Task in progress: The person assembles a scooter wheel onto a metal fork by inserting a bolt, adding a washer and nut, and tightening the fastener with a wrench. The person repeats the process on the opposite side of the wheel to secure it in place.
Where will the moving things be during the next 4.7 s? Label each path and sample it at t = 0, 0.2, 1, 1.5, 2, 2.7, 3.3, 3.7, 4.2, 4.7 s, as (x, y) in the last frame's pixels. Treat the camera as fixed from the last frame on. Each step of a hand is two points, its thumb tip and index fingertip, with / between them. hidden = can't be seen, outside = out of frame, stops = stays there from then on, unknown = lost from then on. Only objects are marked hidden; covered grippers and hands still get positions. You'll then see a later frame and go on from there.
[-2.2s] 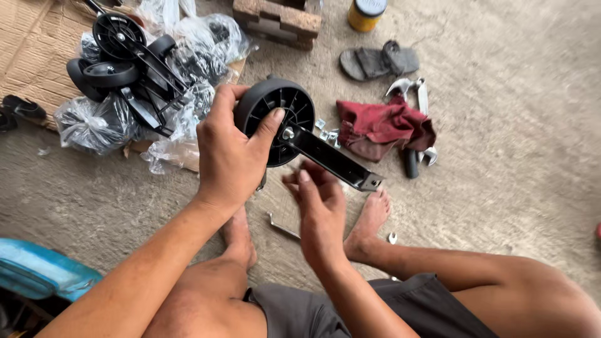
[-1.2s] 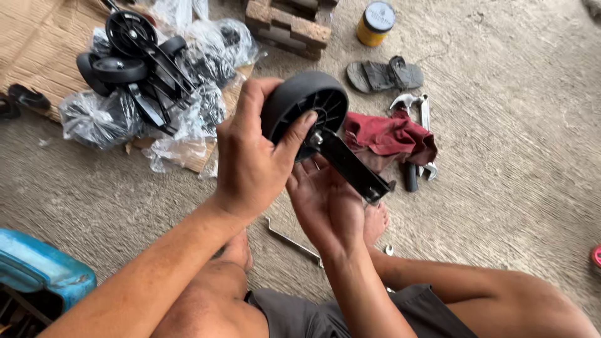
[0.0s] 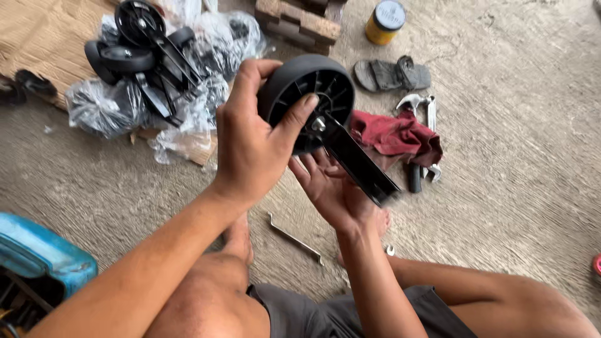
black wheel with metal bracket: (316, 117) (320, 109) (343, 86) (339, 63) (398, 41) (306, 48) (276, 144) (310, 232) (297, 218) (297, 209)
small silver nut: hidden hidden hidden hidden hidden (306, 119) (425, 189) (368, 200) (297, 213) (296, 205)
bent metal socket wrench: hidden hidden hidden hidden outside (272, 129) (259, 205) hidden hidden hidden
left hand: (315, 98)/(286, 76) (320, 93)/(292, 73) (346, 68)/(315, 48) (339, 36)/(309, 9) (379, 41)/outside (299, 26)/(279, 11) (265, 116)/(259, 115) (314, 219)/(308, 209) (300, 206)/(296, 200) (298, 196)/(294, 191)
right hand: (351, 143)/(322, 123) (362, 135)/(331, 116) (340, 136)/(330, 118) (354, 88)/(326, 66) (384, 88)/(349, 56) (318, 86)/(297, 91) (434, 191)/(422, 179) (334, 215)/(329, 204) (305, 223)/(302, 211) (299, 217)/(296, 198)

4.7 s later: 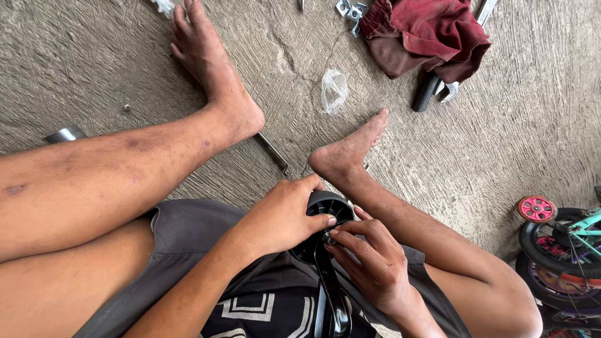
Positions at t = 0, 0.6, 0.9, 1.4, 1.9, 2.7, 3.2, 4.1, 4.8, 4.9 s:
black wheel with metal bracket: (326, 232) (324, 233) (323, 232) (318, 232) (315, 234) (310, 237) (312, 240) (313, 244) stops
small silver nut: (329, 237) (327, 238) (327, 237) (320, 237) (318, 237) (313, 242) (316, 247) (316, 251) stops
left hand: (331, 220)/(322, 198) (331, 221)/(322, 198) (332, 220)/(323, 192) (326, 220)/(317, 193) (320, 222)/(311, 196) (319, 222)/(308, 190) (321, 226)/(306, 198) (321, 229)/(307, 204) (319, 232)/(303, 204) (323, 232)/(309, 200)
right hand: (329, 248)/(333, 233) (330, 248)/(335, 233) (332, 251)/(333, 234) (330, 244)/(329, 233) (322, 254)/(320, 237) (322, 262)/(327, 238) (314, 259)/(324, 242) (322, 279)/(330, 257) (317, 277)/(324, 253) (318, 273)/(323, 258)

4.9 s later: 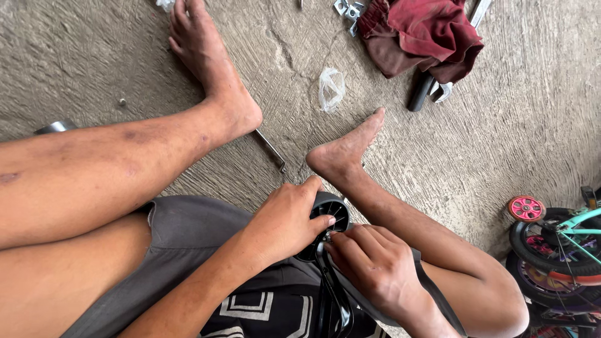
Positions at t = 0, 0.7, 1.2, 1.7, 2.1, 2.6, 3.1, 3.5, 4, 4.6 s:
black wheel with metal bracket: (324, 232) (326, 233) (255, 227) (203, 186) (260, 231) (330, 236) (336, 249) (333, 250) (324, 236) (327, 239)
silver combination wrench: hidden hidden (398, 222) (322, 175) (356, 200) (433, 259) (378, 258) (368, 253) (337, 256) (384, 234)
small silver nut: (329, 237) (331, 237) hidden hidden hidden (330, 242) (336, 256) (333, 259) (325, 247) (328, 249)
left hand: (333, 219)/(321, 194) (334, 221)/(318, 197) (262, 214)/(261, 189) (205, 181)/(197, 158) (269, 222)/(265, 203) (334, 229)/(324, 205) (340, 242)/(332, 219) (338, 245)/(329, 222) (327, 228)/(317, 209) (330, 233)/(319, 213)
right hand: (330, 251)/(335, 238) (337, 257)/(340, 241) outside (338, 195)/(354, 196) (331, 187)/(337, 185) (436, 270)/(440, 260) (390, 279)/(411, 268) (384, 271)/(397, 260) (338, 263)/(336, 246) (360, 253)/(373, 246)

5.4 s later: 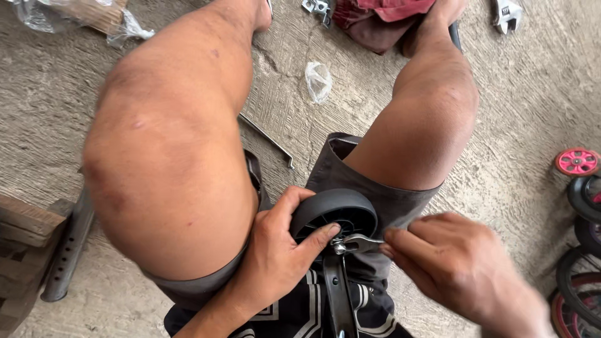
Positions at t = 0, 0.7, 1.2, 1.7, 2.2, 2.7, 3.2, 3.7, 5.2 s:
black wheel with metal bracket: (335, 235) (336, 229) (341, 226) (342, 226) (344, 227) (342, 223) (341, 226) (337, 219) (339, 219)
silver combination wrench: (390, 246) (375, 257) (422, 229) (415, 212) (427, 248) (419, 241) (398, 244) (386, 237) (421, 233)
small silver nut: (339, 247) (340, 241) (344, 237) (346, 238) (348, 239) (346, 237) (344, 238) (342, 232) (342, 230)
left hand: (338, 226)/(320, 203) (335, 219)/(316, 199) (344, 217)/(328, 197) (343, 216)/(324, 198) (344, 219)/(328, 201) (341, 214)/(323, 194) (342, 217)/(325, 200) (340, 208)/(322, 189) (340, 209)/(323, 189)
right hand: (393, 253)/(395, 239) (373, 262)/(371, 258) (392, 250)/(398, 240) (382, 236)/(391, 224) (393, 247)/(407, 246) (378, 248)/(396, 244) (394, 247)/(404, 246) (368, 240)/(384, 238) (385, 235)/(402, 234)

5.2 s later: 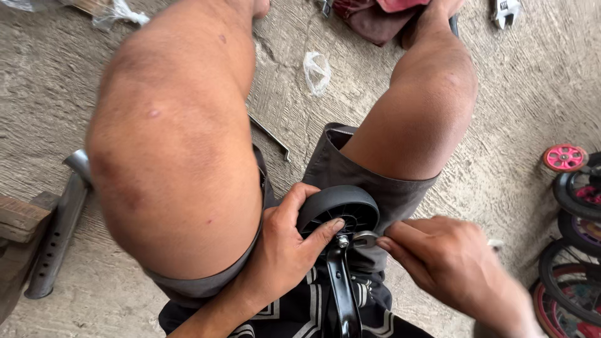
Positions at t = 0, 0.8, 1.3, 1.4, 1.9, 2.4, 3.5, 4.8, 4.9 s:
black wheel with metal bracket: (340, 230) (341, 227) (333, 222) (332, 217) (342, 224) stops
silver combination wrench: (418, 243) (383, 251) (417, 210) (392, 228) (432, 235) (360, 242) (429, 231) (359, 241) (360, 245)
small silver nut: (343, 241) (344, 238) (336, 231) (335, 229) (345, 234) stops
left hand: (341, 221)/(324, 200) (344, 218)/(325, 196) (334, 212)/(319, 194) (334, 206)/(316, 187) (345, 214)/(328, 193) (342, 213)/(323, 188) (344, 216)/(327, 195) (342, 214)/(324, 192) (341, 215)/(321, 192)
right hand: (383, 245)/(399, 243) (373, 256)/(380, 258) (374, 237)/(387, 231) (351, 233)/(369, 233) (380, 240)/(401, 241) (348, 227)/(350, 231) (373, 240)/(394, 238) (349, 235)/(350, 236) (353, 253)/(351, 256)

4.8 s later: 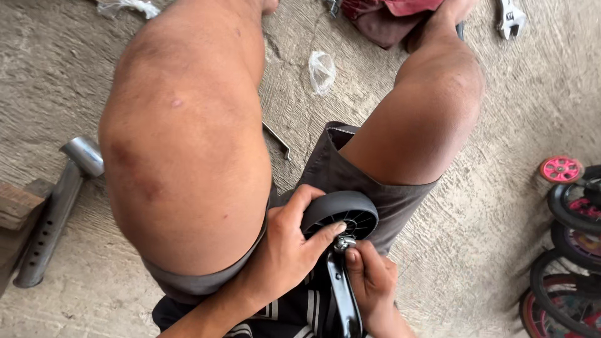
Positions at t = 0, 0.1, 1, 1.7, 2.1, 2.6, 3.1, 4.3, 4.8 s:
black wheel with metal bracket: (341, 232) (341, 232) (342, 235) (339, 232) (340, 236) (338, 239) stops
silver combination wrench: (357, 250) (357, 252) (360, 254) (355, 250) (413, 245) (372, 260) (350, 254) (342, 255) (407, 258)
small silver nut: (342, 244) (342, 246) (345, 248) (340, 246) (342, 247) (340, 250) stops
left hand: (343, 224)/(326, 201) (342, 225)/(323, 201) (343, 227)/(325, 200) (342, 226)/(324, 203) (340, 230)/(326, 209) (341, 233)/(325, 209) (339, 232)/(322, 206) (333, 235)/(317, 213) (338, 237)/(325, 215)
right hand: (347, 243)/(348, 244) (350, 260)/(348, 263) (357, 259)/(363, 266) (342, 252)/(343, 259) (364, 259)/(390, 256) (364, 263)/(375, 266) (338, 254)/(339, 260) (337, 254)/(336, 264) (354, 264)/(379, 266)

